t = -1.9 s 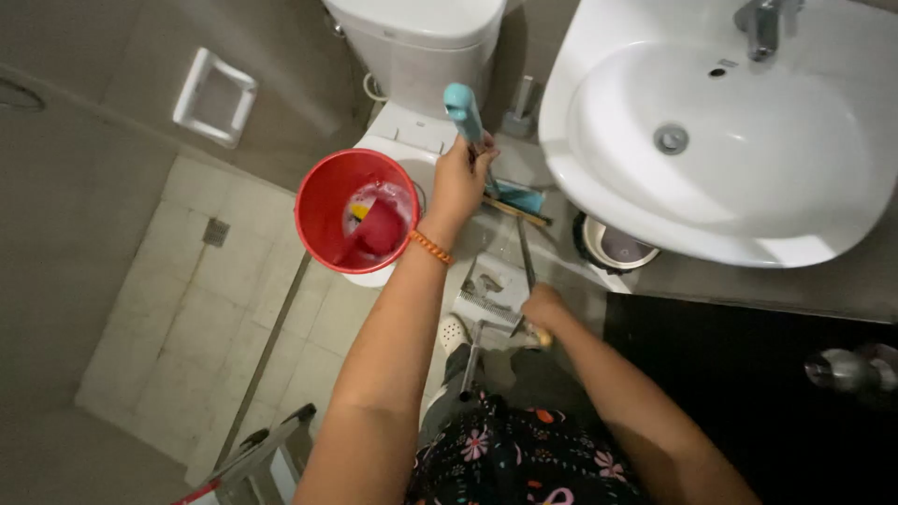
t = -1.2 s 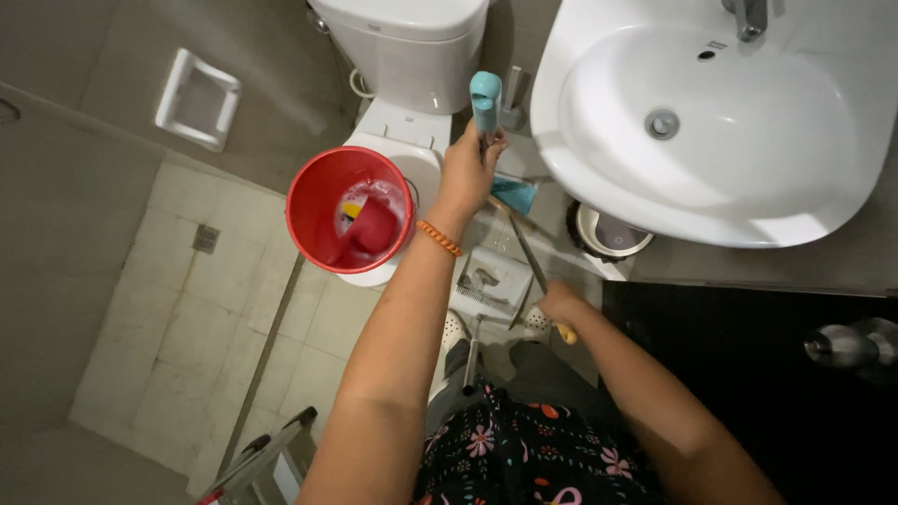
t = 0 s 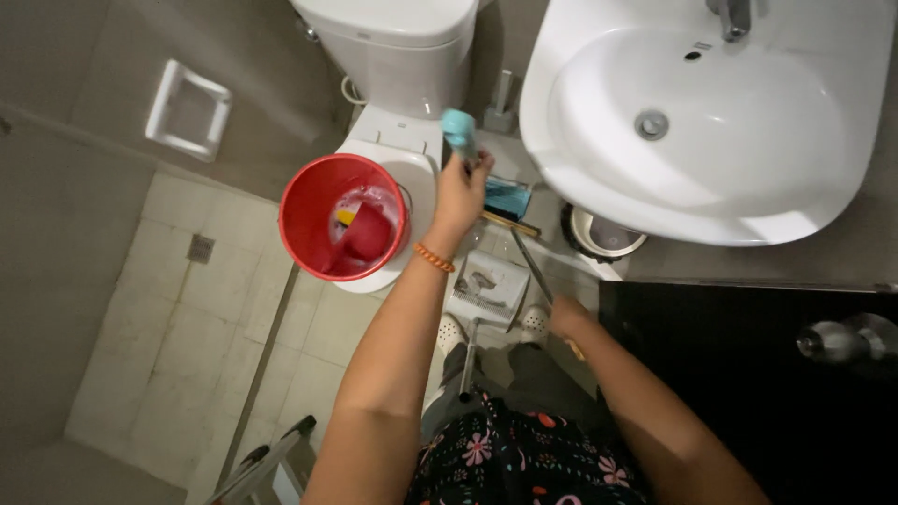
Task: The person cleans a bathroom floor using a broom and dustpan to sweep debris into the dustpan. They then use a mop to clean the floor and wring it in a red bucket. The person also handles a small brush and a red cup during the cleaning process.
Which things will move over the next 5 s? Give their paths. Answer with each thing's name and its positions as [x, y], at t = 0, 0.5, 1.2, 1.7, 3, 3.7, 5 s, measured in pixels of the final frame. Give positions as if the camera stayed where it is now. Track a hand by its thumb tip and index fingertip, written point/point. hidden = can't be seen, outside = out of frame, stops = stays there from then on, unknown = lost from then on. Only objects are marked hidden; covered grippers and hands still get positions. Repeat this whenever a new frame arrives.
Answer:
teal flat mop: [484, 182] [478, 187] [471, 239] [465, 296] [275, 401] [115, 419] [113, 266]
broom with yellow head and grip: [533, 267] [538, 276] [529, 297] [538, 328] [336, 409] [209, 423] [139, 305]
left hand: [487, 165]/[487, 150] [475, 124]/[469, 104] [474, 188]/[466, 156] [449, 274]/[434, 261] [87, 488]/[73, 487] outside outside
right hand: [549, 317]/[552, 309] [570, 325]/[568, 326] [570, 351]/[576, 351] [595, 365]/[597, 366] [374, 406]/[378, 398] [253, 424]/[265, 420] [165, 324]/[174, 327]

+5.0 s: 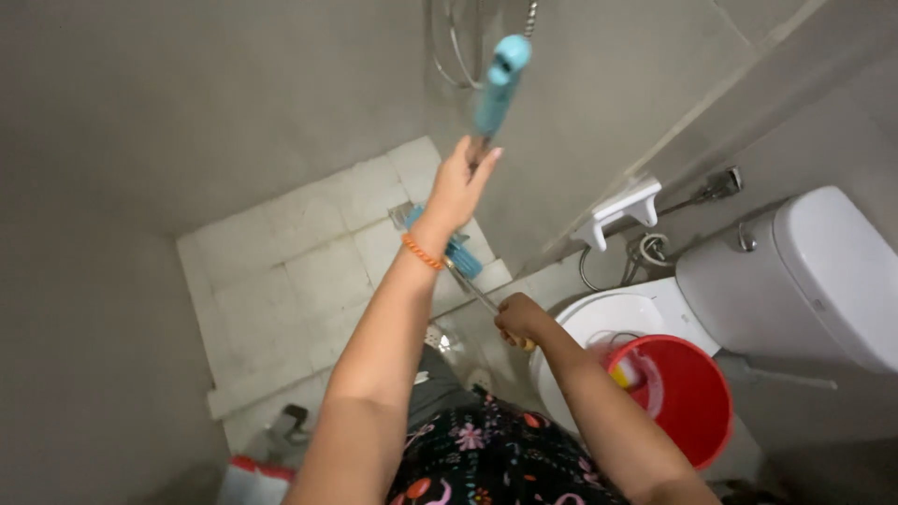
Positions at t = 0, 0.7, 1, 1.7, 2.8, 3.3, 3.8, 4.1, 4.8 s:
teal flat mop: [456, 245] [474, 122] [474, 133] [417, 183] stops
broom with yellow head and grip: [477, 293] [455, 277] [434, 257] [452, 246] [565, 484] outside outside outside [795, 461]
white long-handled dustpan: [612, 375] [612, 375] [612, 375] [612, 375] [612, 375] [612, 375] [612, 375] [722, 417] [739, 429]
left hand: [497, 151]/[482, 158] [473, 116]/[446, 118] [466, 129]/[449, 114] [483, 222]/[487, 207] [583, 457]/[590, 441] outside/[659, 481] outside/[756, 453] [742, 475]/[751, 448] [723, 410]/[731, 413]
right hand: [497, 321]/[502, 327] [467, 294]/[470, 300] [437, 251]/[442, 255] [457, 266]/[464, 271] outside outside outside outside outside

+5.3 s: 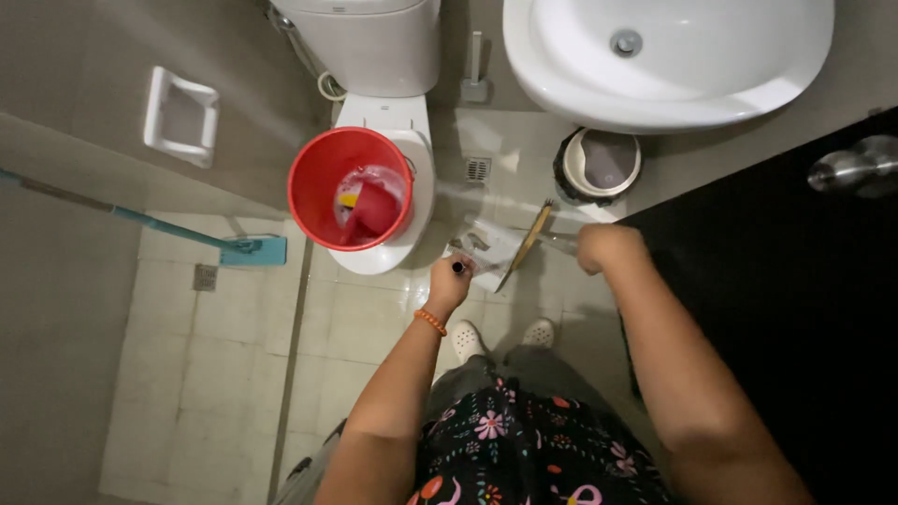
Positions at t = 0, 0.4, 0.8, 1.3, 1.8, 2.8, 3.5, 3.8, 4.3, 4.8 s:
broom with yellow head and grip: [554, 243] [554, 216] [544, 184] [509, 166] [475, 147] [536, 192] [531, 238] [529, 188] [510, 241] [528, 223]
white long-handled dustpan: [485, 252] [485, 248] [492, 237] [482, 239] [476, 237] [482, 238] [478, 262] [477, 257] [479, 266] [465, 265]
left hand: [467, 271]/[472, 268] [469, 251]/[473, 250] [489, 222]/[495, 218] [484, 223]/[486, 220] [474, 207]/[473, 204] [473, 230]/[471, 225] [476, 228]/[469, 222] [469, 239]/[459, 234] [464, 244]/[455, 244] [434, 254]/[424, 250]
right hand: [597, 267]/[600, 260] [594, 233]/[594, 223] [586, 208]/[584, 204] [541, 213]/[538, 209] [497, 180]/[497, 176] [588, 229]/[584, 225] [573, 263]/[577, 266] [577, 220]/[579, 221] [562, 275]/[552, 271] [570, 252]/[582, 251]

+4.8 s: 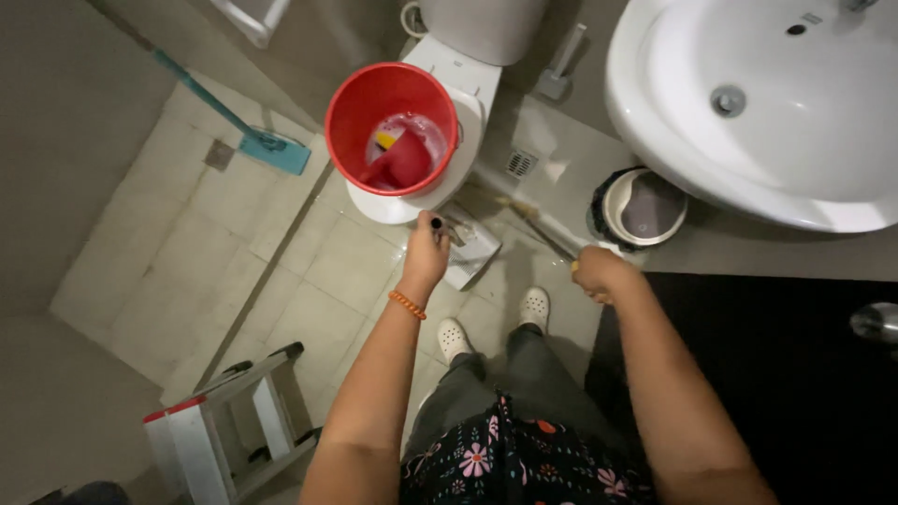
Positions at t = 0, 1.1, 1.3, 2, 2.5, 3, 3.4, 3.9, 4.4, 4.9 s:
broom with yellow head and grip: [546, 237] [510, 284] [493, 298] [588, 308] [614, 315] [642, 301] [636, 288] [619, 269] [639, 264] [612, 308]
white long-handled dustpan: [467, 248] [442, 275] [444, 287] [530, 288] [598, 307] [607, 296] [613, 292] [607, 286] [610, 282] [606, 288]
small swing-lid trash bin: [640, 209] [640, 209] [640, 209] [640, 209] [640, 209] [640, 209] [627, 209] [594, 187] [578, 184] [578, 184]
left hand: [443, 228]/[435, 220] [423, 258]/[419, 250] [436, 265]/[430, 264] [515, 279]/[506, 276] [582, 297]/[579, 288] [582, 289]/[575, 285] [580, 286]/[571, 283] [575, 285]/[565, 284] [572, 291]/[562, 288] [569, 298]/[561, 295]
right hand: [574, 282]/[585, 286] [521, 332]/[522, 335] [514, 339]/[516, 343] [586, 337]/[587, 346] [597, 328]/[600, 336] [618, 323]/[616, 328] [601, 321]/[599, 322] [594, 310]/[593, 312] [618, 316]/[624, 307] [598, 359]/[596, 359]

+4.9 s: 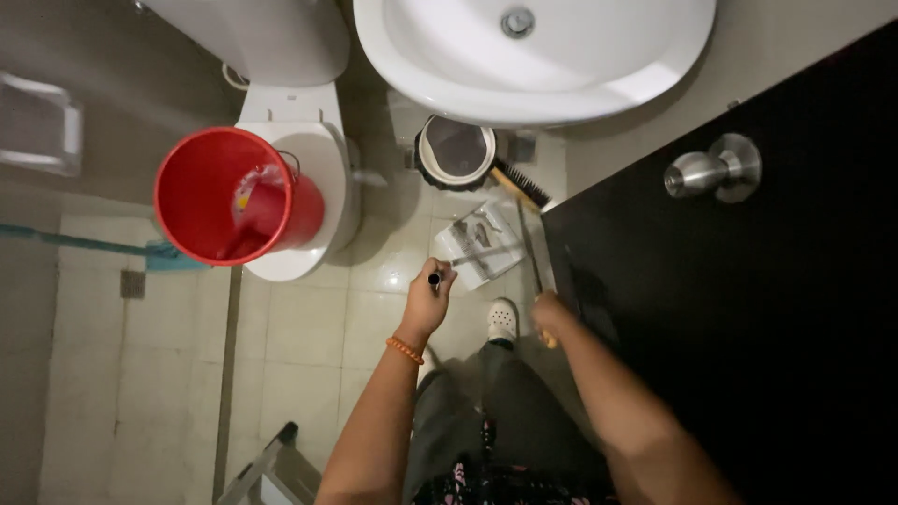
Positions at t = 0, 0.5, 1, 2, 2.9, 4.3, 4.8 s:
broom with yellow head and grip: [532, 252] [484, 313] [513, 334] [494, 331] [413, 310] [325, 320] [327, 319]
white long-handled dustpan: [481, 245] [440, 306] [401, 329] [406, 320] [419, 306] [399, 297] [406, 284]
left hand: [453, 272]/[445, 272] [416, 310]/[408, 310] [387, 323]/[379, 318] [390, 326]/[385, 319] [431, 340]/[426, 327] [323, 344]/[338, 342] [325, 319]/[321, 316]
right hand: [540, 306]/[541, 306] [502, 363]/[502, 364] [506, 377]/[505, 376] [483, 373]/[479, 380] [436, 321]/[429, 328] [425, 319]/[419, 311] [437, 341]/[433, 337]

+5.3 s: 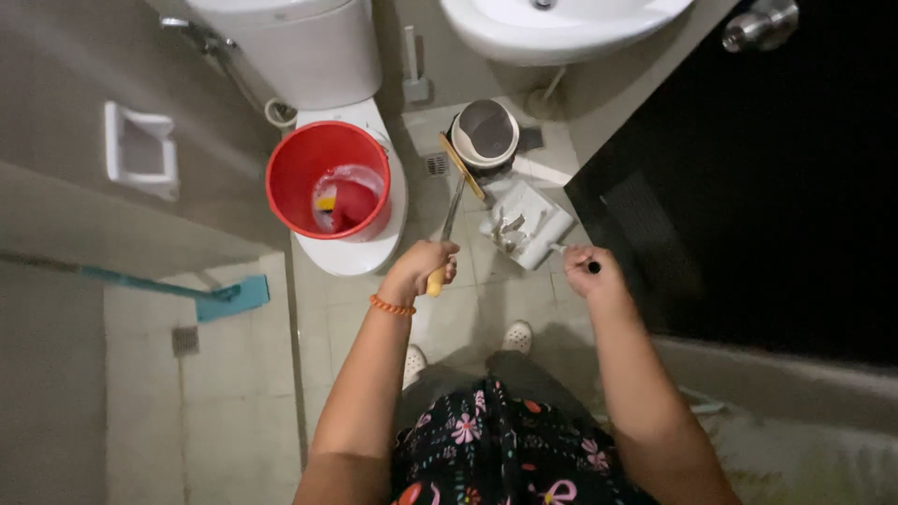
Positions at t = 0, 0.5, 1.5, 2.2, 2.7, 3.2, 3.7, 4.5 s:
broom with yellow head and grip: [452, 217] [422, 229] [409, 231] [399, 223] [439, 207] [442, 228] [455, 217] [447, 230]
white long-handled dustpan: [529, 224] [528, 190] [520, 138] [505, 137] [503, 139] [503, 138] [508, 143] [517, 147]
left hand: [455, 245]/[450, 253] [421, 257]/[417, 262] [406, 268]/[401, 278] [390, 265]/[393, 267] [422, 273]/[427, 271] [413, 297]/[416, 280] stops
right hand: [587, 249]/[587, 248] [583, 266]/[579, 255] [492, 253]/[497, 251] [465, 262]/[471, 256] [476, 260]/[478, 256] [485, 261]/[484, 262] [497, 272]/[494, 273] [482, 243]/[482, 245]

